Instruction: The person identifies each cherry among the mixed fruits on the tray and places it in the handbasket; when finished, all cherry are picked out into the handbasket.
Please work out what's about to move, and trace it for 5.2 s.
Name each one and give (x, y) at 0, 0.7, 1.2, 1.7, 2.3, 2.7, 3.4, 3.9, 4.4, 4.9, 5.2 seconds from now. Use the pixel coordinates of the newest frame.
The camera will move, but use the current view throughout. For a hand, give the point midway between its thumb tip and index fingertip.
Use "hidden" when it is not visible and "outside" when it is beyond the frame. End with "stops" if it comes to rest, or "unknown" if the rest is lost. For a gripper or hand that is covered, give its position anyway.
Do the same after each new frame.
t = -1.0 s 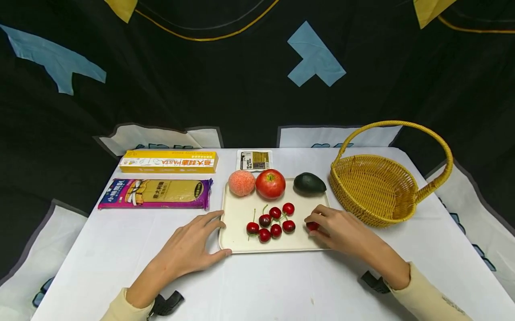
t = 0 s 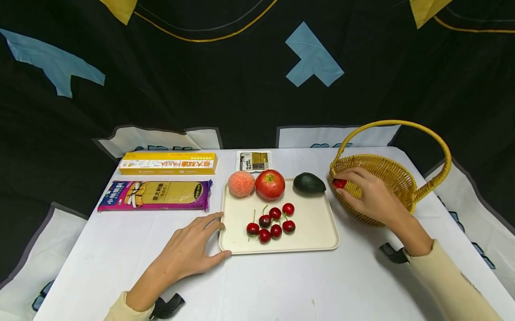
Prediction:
red cherry: (340, 183) (350, 176) (350, 178) (347, 179) (347, 179) hidden hidden (347, 179) stops
right hand: (329, 185) (342, 178) (340, 178) (337, 179) (337, 177) (334, 170) (311, 183) (296, 197) (285, 211) (285, 214) (288, 215)

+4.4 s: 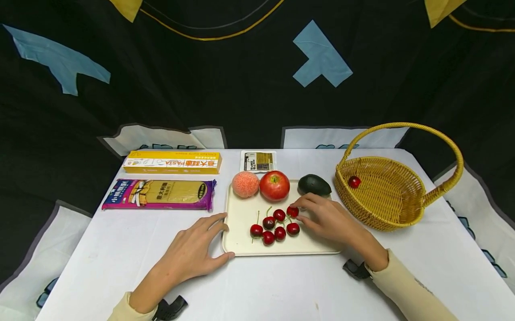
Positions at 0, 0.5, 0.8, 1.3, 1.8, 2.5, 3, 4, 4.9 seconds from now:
red cherry: (293, 211) (295, 211) (301, 213) (311, 201) (331, 184) (350, 176) (354, 183) (355, 188) (355, 188)
right hand: (289, 213) (289, 216) (292, 216) (301, 205) (322, 186) (340, 174) (344, 181) (345, 188) (338, 177)

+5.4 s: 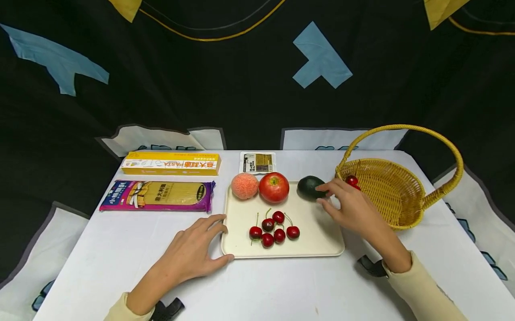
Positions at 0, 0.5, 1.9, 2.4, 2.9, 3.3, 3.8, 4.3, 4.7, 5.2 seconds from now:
red cherry: (293, 233) (293, 233) (318, 211) (341, 197) (359, 190) (367, 187) stops
right hand: (311, 197) (287, 230) (310, 214) (333, 201) (352, 192) (359, 189) (358, 187) (357, 188) (356, 188) (355, 182)

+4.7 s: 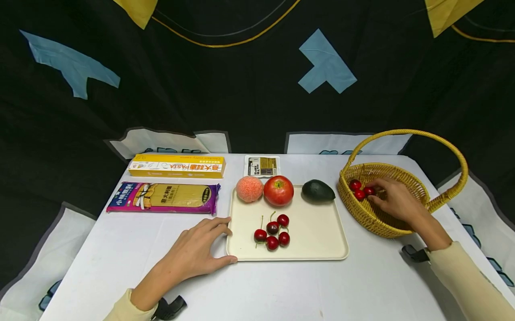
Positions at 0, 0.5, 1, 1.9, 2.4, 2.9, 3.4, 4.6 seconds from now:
red cherry: (283, 220) (283, 220) (283, 220) (283, 220) (283, 220) (284, 219) (291, 213) (336, 203)
right hand: (360, 192) (359, 186) (340, 185) (297, 206) (279, 219) (277, 222) (282, 217) (329, 205)

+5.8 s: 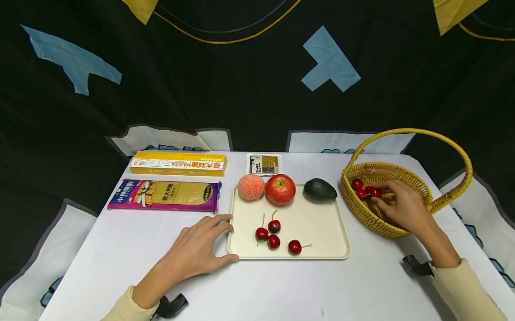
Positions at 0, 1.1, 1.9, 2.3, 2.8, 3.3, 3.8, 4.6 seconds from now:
right hand: (367, 193) (365, 191) (364, 185) (352, 188) (334, 198) (313, 214) (294, 238) (289, 251)

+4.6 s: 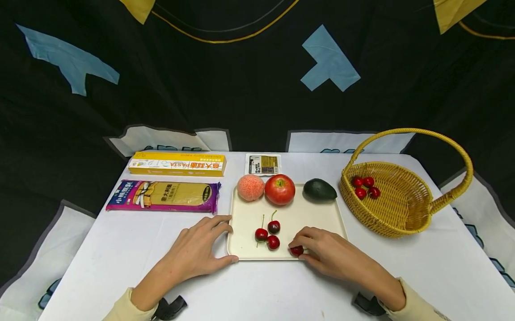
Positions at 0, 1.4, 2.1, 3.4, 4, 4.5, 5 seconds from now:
red cherry: (296, 250) (339, 208) (370, 195) (373, 200) (372, 199) hidden hidden
right hand: (289, 252) (331, 213) (361, 200) (362, 200) (363, 198) (355, 191) (332, 189)

